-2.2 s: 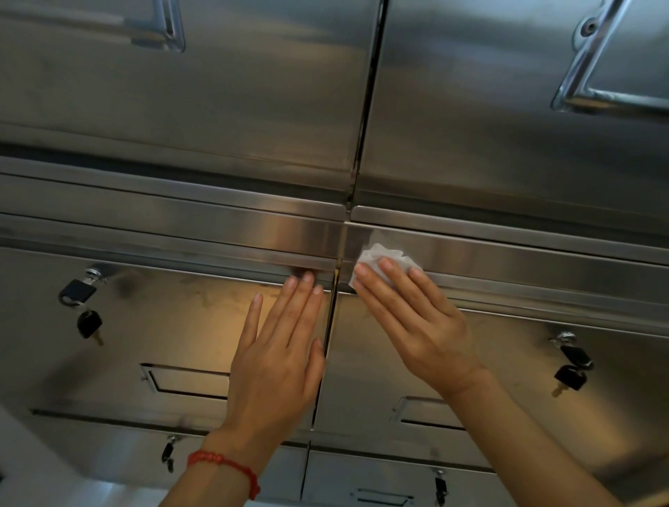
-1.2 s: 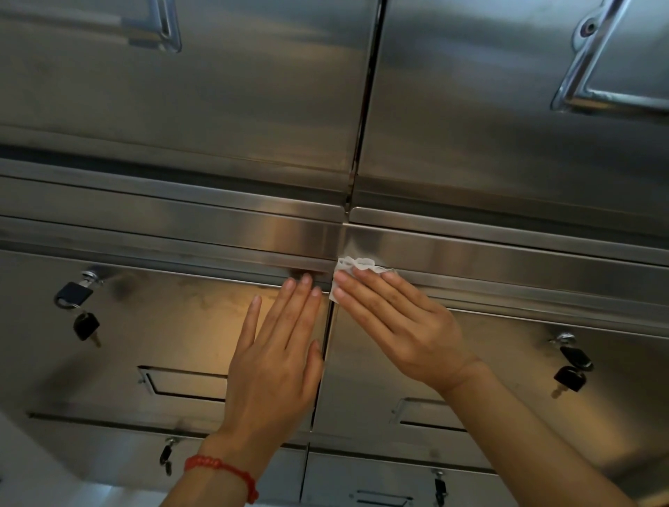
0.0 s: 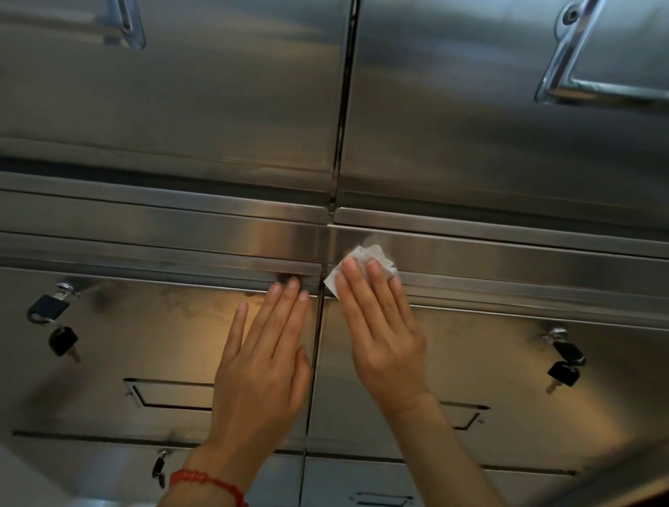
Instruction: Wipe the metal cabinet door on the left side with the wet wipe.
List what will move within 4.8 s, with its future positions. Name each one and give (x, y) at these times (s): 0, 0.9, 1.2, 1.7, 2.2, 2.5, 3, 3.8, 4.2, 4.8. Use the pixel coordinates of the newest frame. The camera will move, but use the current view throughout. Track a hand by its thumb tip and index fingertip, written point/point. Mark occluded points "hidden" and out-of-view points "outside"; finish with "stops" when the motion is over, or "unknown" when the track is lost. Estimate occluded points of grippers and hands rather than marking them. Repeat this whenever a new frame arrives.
white wet wipe: (362, 272) (354, 285) (363, 287) (376, 289) (380, 290) (387, 290) (375, 288) (425, 294) (455, 297) (449, 295)
left hand: (300, 340)/(301, 289) (299, 341)/(301, 290) (299, 341)/(301, 289) (299, 341)/(302, 289) (299, 342)/(302, 288) (298, 341)/(301, 288) (302, 344)/(301, 289) (353, 346)/(347, 290) (345, 345)/(346, 290) (347, 345)/(348, 290)
right hand: (358, 297)/(346, 266) (336, 307)/(339, 275) (346, 310)/(347, 278) (369, 316)/(367, 278) (368, 318)/(371, 279) (374, 320)/(375, 280) (366, 318)/(366, 279) (415, 321)/(418, 285) (443, 325)/(444, 288) (439, 323)/(439, 288)

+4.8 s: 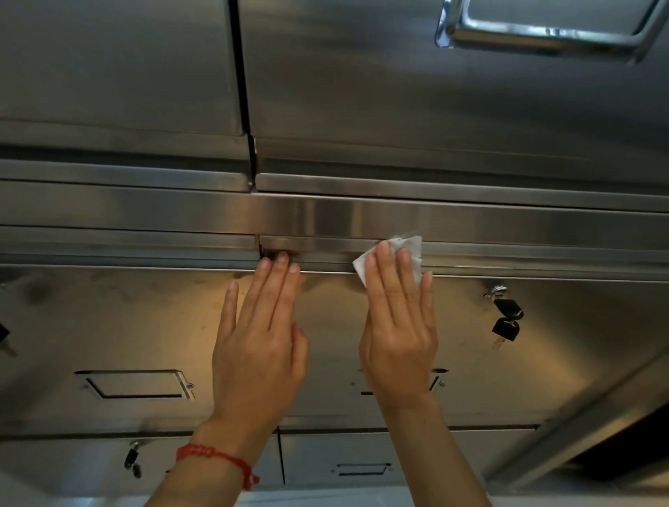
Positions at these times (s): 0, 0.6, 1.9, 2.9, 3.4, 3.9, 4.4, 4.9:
white wet wipe: (390, 260) (404, 261) (445, 263) (465, 263) (485, 265) (489, 264) (502, 264) (526, 266)
left hand: (292, 317)/(290, 262) (293, 316)/(289, 261) (375, 323)/(366, 269) (393, 324)/(377, 268) (398, 324)/(383, 268) (420, 330)/(408, 272) (432, 328)/(418, 271) (448, 331)/(436, 273)
right hand: (383, 290)/(379, 254) (394, 290)/(393, 254) (437, 288)/(437, 257) (459, 288)/(459, 255) (473, 290)/(472, 255) (487, 292)/(480, 257) (488, 292)/(492, 257) (511, 291)/(517, 257)

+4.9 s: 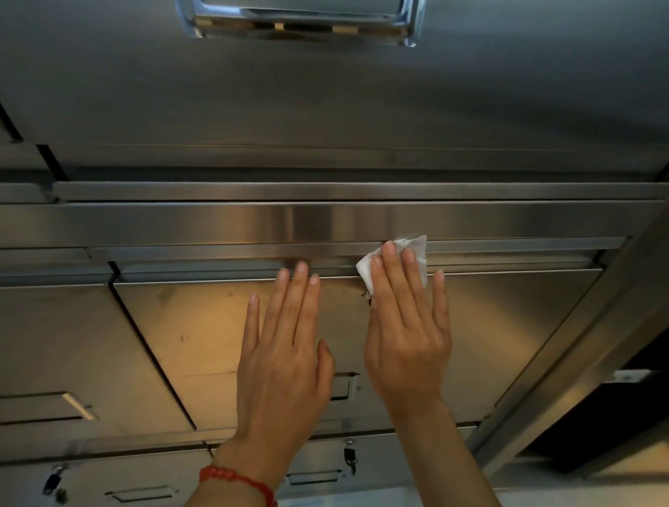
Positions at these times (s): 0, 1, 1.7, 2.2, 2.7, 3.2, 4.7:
white wet wipe: (394, 262) (410, 261) (429, 260) (433, 262) (448, 260) (442, 262) (484, 262)
left hand: (317, 335)/(309, 275) (344, 330)/(338, 271) (352, 326)/(345, 267) (360, 324)/(350, 266) (367, 320)/(349, 269) (369, 333)/(353, 278) (409, 325)/(391, 275)
right hand: (383, 289)/(384, 254) (404, 286)/(398, 253) (419, 287)/(417, 255) (421, 288)/(417, 252) (435, 287)/(434, 252) (436, 287)/(428, 255) (475, 290)/(472, 255)

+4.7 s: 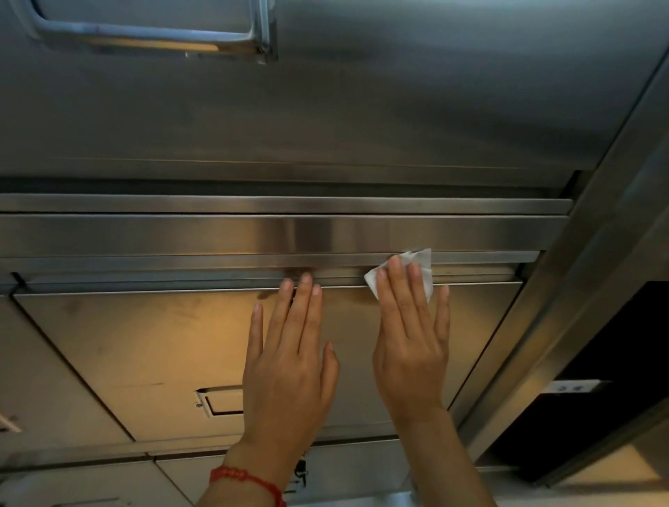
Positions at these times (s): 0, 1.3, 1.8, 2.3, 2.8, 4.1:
white wet wipe: (401, 275) (415, 272) (442, 272) (434, 272) (470, 272) (496, 269)
right hand: (393, 303)/(389, 268) (412, 298)/(403, 265) (439, 298)/(432, 263) (430, 297)/(421, 265) (466, 300)/(459, 264) (500, 297)/(484, 264)

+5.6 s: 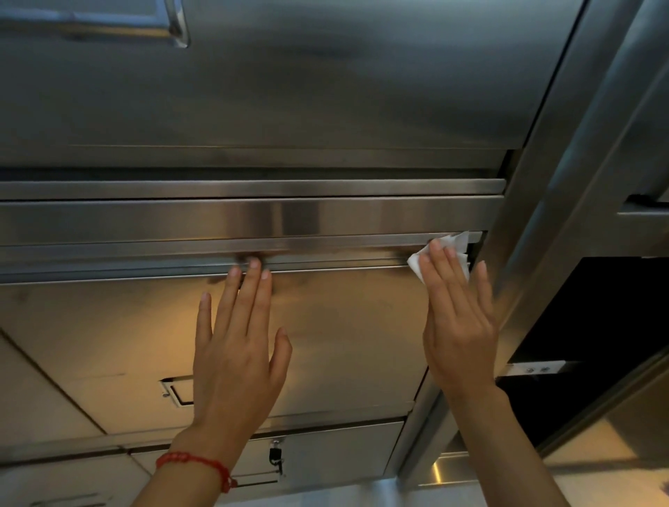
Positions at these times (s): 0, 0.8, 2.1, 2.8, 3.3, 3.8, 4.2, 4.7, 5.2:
white wet wipe: (440, 258) (292, 365) (163, 464) (186, 452) (186, 443) (174, 437) (172, 434) (164, 435) (149, 436)
left hand: (279, 323)/(261, 270) (217, 433)/(228, 373) (143, 483)/(145, 452) (151, 483)/(158, 454) (150, 473)/(147, 453) (137, 475)/(127, 455) (139, 467)/(124, 445) (135, 459)/(117, 440) (132, 455)/(110, 439)
right hand: (444, 280)/(430, 252) (296, 398)/(292, 367) (170, 492)/(160, 465) (182, 472)/(181, 455) (186, 455)/(180, 451) (180, 448)/(167, 446) (178, 446)/(163, 443) (169, 443)/(155, 442) (156, 449)/(144, 440)

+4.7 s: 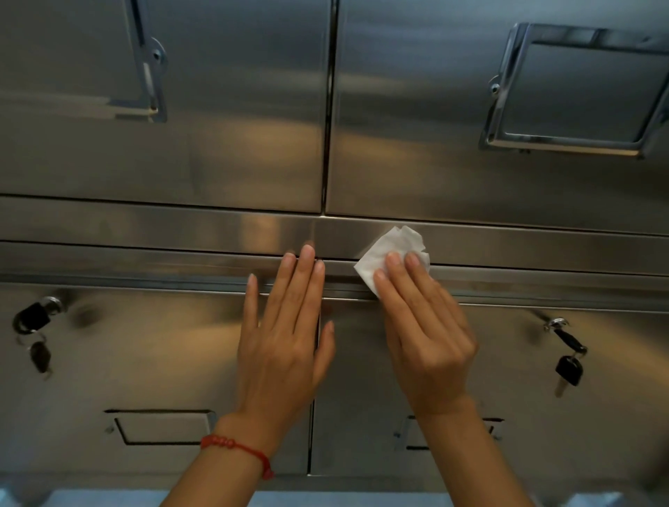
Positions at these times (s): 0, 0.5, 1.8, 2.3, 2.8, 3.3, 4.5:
white wet wipe: (392, 260) (368, 258) (378, 260) (359, 259) (378, 264) (373, 264) (425, 268)
left hand: (325, 311)/(311, 258) (314, 311)/(303, 253) (313, 316)/(303, 253) (320, 315)/(305, 254) (322, 317)/(305, 254) (324, 316)/(306, 254) (364, 321)/(351, 254)
right hand: (389, 287)/(382, 266) (373, 288)/(361, 260) (368, 294)/(360, 259) (342, 291)/(339, 260) (366, 295)/(361, 266) (364, 297)/(356, 264) (420, 301)/(413, 269)

